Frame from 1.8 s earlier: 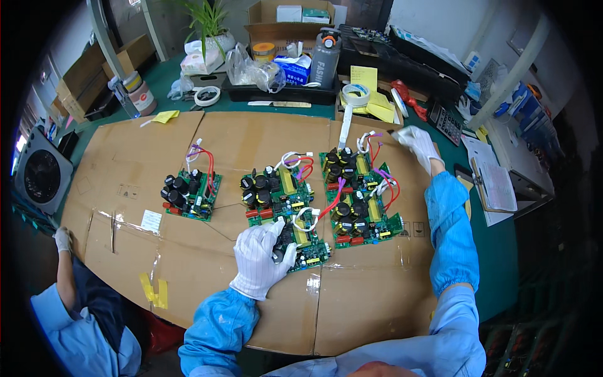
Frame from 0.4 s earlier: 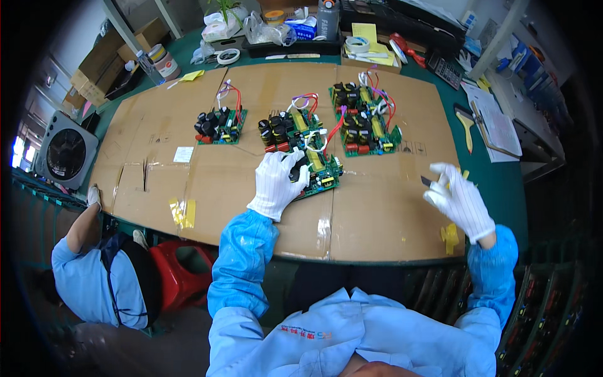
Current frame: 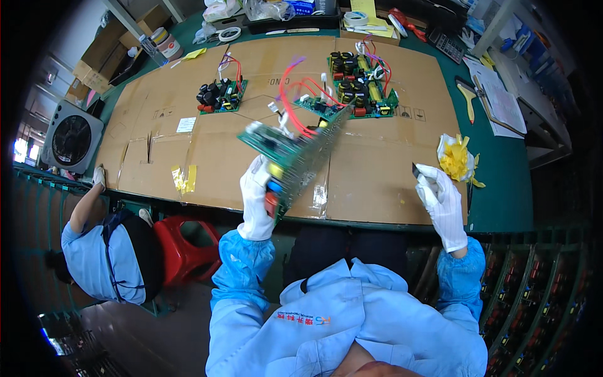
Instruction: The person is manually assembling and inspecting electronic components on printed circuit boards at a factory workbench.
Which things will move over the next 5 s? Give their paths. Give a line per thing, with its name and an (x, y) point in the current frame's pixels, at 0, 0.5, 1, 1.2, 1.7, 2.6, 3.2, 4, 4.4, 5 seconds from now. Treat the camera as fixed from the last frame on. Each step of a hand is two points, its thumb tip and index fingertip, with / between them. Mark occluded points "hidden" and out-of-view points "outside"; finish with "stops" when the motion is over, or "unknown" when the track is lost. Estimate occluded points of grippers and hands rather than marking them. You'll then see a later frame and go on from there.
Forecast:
green circuit board with capacitors and wires: (287, 168) (312, 188) (327, 186) (329, 186) (321, 186) (309, 197) (313, 201) (313, 204) (307, 203) (303, 202)
green circuit board with capacitors and wires: (322, 127) (374, 179) (373, 177) (374, 178) (373, 177) (371, 178) (373, 172) (374, 169) (375, 168) (367, 184)
small dark blade: (416, 172) (372, 208) (326, 224) (328, 223) (355, 203) (374, 206) (356, 185) (325, 178) (325, 179) (383, 145)
left hand: (261, 166)/(275, 156) (291, 189)/(313, 180) (295, 191)/(310, 176) (293, 193)/(313, 176) (285, 189)/(308, 179) (282, 197)/(292, 182) (287, 207)/(298, 189) (290, 210)/(306, 192) (291, 205)/(304, 188) (285, 211)/(294, 194)
right hand: (418, 187)/(419, 170) (377, 219)/(373, 195) (334, 239)/(323, 207) (338, 237)/(325, 204) (359, 212)/(353, 191) (381, 210)/(375, 193) (366, 197)/(362, 192) (340, 192)/(336, 183) (338, 194)/(333, 188) (380, 156)/(373, 138)

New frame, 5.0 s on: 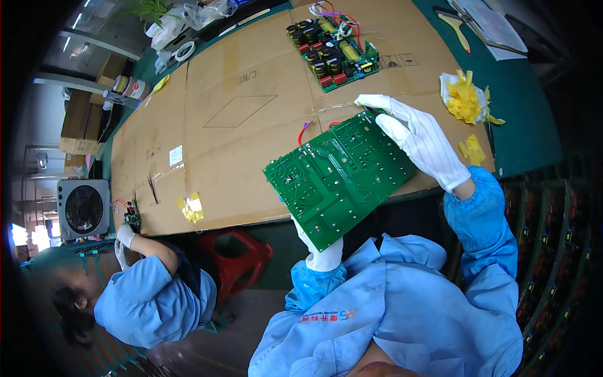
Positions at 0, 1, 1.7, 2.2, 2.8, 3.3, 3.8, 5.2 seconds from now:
green circuit board with capacitors and wires: (314, 193) (302, 191) (300, 193) (299, 184) (346, 205) (289, 184) (293, 183) (265, 163)
green circuit board with capacitors and wires: (375, 154) (363, 151) (365, 152) (368, 148) (351, 145) (335, 153) (337, 149) (297, 126)
small dark blade: (373, 112) (373, 132) (393, 134) (471, 135) hidden hidden hidden hidden
left hand: (298, 208)/(302, 188) (294, 211)/(302, 193) (297, 214)/(306, 198) (287, 197)/(300, 181) (323, 217)/(329, 196) (317, 221)/(302, 184) (328, 209)/(320, 181) (274, 144)/(235, 127)
right hand: (374, 126)/(360, 107) (381, 136)/(369, 122) (399, 141)/(389, 127) (468, 145)/(469, 125) (448, 149)/(442, 129) (373, 146)/(345, 131) (383, 148)/(360, 129) (299, 134)/(321, 120)

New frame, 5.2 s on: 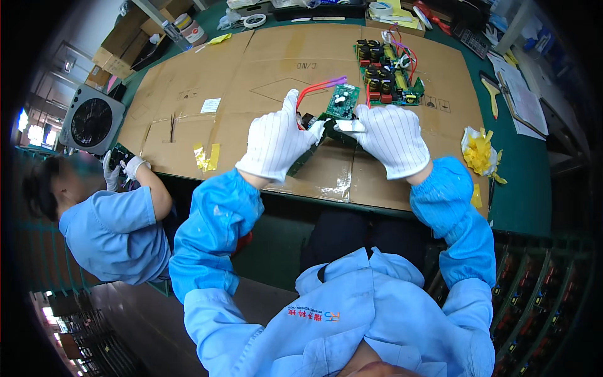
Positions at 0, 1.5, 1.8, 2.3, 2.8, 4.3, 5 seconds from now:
green circuit board with capacitors and wires: (306, 137) (332, 169) (331, 170) (332, 170) (332, 166) (331, 175) (331, 174)
green circuit board with capacitors and wires: (347, 118) (455, 133) stops
left hand: (322, 125)/(294, 97) (338, 205)/(348, 179) (346, 208)/(351, 188) (349, 215)/(356, 186) (359, 216)/(351, 157) (341, 213)/(345, 200) (340, 213)/(350, 204)
right hand: (347, 125)/(369, 121) (488, 114)/(499, 120) (388, 193)/(388, 172) (367, 195)/(368, 170) (357, 197)/(358, 178) (373, 215)/(366, 198) (376, 203)/(356, 191)

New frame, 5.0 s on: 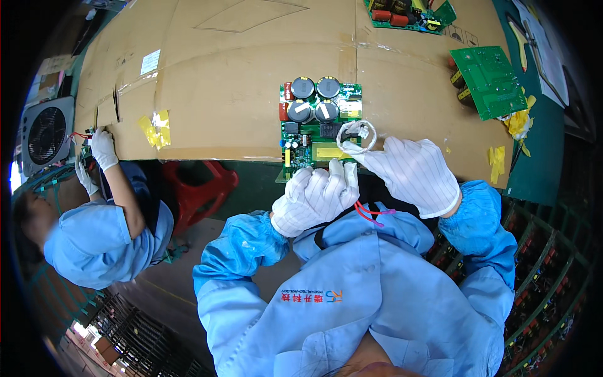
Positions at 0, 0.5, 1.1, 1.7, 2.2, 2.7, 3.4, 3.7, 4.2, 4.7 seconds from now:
small dark blade: hidden hidden (388, 152) hidden hidden hidden (370, 124) (369, 124) hidden hidden
long yellow tape strip: (332, 152) (429, 123) hidden hidden hidden hidden hidden hidden hidden hidden
short yellow tape strip: (351, 108) (351, 108) (351, 108) (351, 108) (351, 108) (351, 108) (348, 107) (349, 108) (352, 108) (495, 126)
left hand: (336, 177)/(350, 168) (343, 179)/(350, 159) (362, 179)/(338, 115) (358, 172)/(336, 127) (358, 171)/(338, 122) (341, 170)/(352, 139) (334, 163)/(350, 145) (336, 162)/(349, 146) (338, 166)/(350, 147) (331, 169)/(349, 146)
right hand: (383, 165)/(357, 149) (473, 167)/(464, 138) (403, 163)/(398, 143) (388, 158)/(361, 139) (379, 155)/(357, 138) (375, 124)/(361, 106) (384, 129)/(361, 110) (382, 131)/(363, 112) (387, 128)/(357, 109) (501, 153)/(502, 133)

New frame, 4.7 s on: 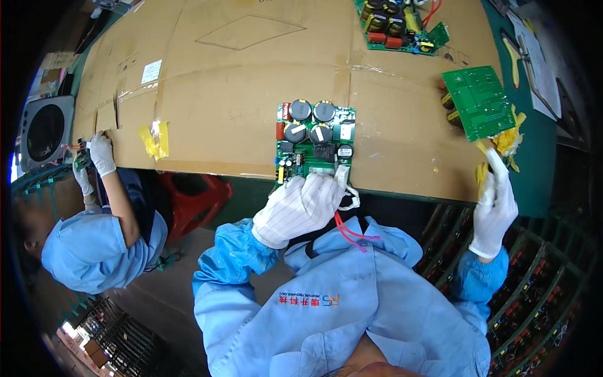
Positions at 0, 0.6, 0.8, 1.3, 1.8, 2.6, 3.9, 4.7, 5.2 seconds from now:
green circuit board with capacitors and wires: (315, 143) (319, 143) (314, 147) (314, 147) (306, 146) (320, 112) (345, 124) (330, 141) (350, 140)
small dark blade: hidden hidden hidden (420, 227) (442, 154) hidden hidden hidden hidden
black tweezers: (505, 168) (505, 164) (494, 176) (414, 245) (400, 185) (482, 150) (474, 174) (399, 172) (396, 175)
short yellow tape strip: (482, 146) (513, 163) (524, 164) (377, 259) (351, 208) (448, 149) hidden hidden hidden
left hand: (324, 187)/(341, 166) (331, 201)/(348, 179) (343, 237)/(362, 231) (368, 236)/(380, 217) (356, 189)/(349, 169) (352, 172)/(362, 164) (439, 191)/(456, 172) (339, 194)/(345, 139) (318, 175)/(365, 147)
right hand: (489, 171)/(490, 152) (506, 165)/(509, 171) (514, 171)/(517, 174) (398, 255)/(390, 233) (403, 190)/(384, 167) (495, 147)/(478, 135) (475, 180)/(479, 171) (383, 181)/(383, 165) (377, 184)/(379, 166)

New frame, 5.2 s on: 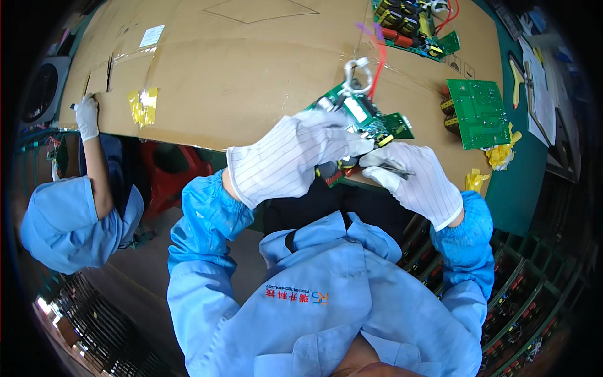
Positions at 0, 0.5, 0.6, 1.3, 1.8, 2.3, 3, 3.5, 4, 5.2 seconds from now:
green circuit board with capacitors and wires: (347, 127) (348, 118) (349, 118) (343, 116) (345, 117) (343, 114) (338, 119) (338, 124) (341, 131) (335, 129)
black tweezers: (389, 170) (382, 164) (376, 160) (337, 140) (358, 151) (332, 133) (329, 130) (345, 125) (359, 123) (357, 129)
left hand: (307, 160)/(361, 138) (324, 175)/(329, 158) (327, 174)/(330, 156) (328, 166)/(326, 113) (328, 166)/(324, 112) (326, 165)/(326, 117) (312, 151)/(321, 108) (312, 144)/(323, 110) (316, 147)/(330, 106) (324, 149)/(330, 110)
right hand: (368, 177)/(372, 160) (361, 172)/(370, 153) (356, 170)/(367, 151) (334, 158)/(340, 142) (349, 162)/(351, 149) (339, 155)/(330, 141) (328, 156)/(326, 146) (334, 150)/(341, 147) (348, 151)/(347, 143) (339, 151)/(345, 149)

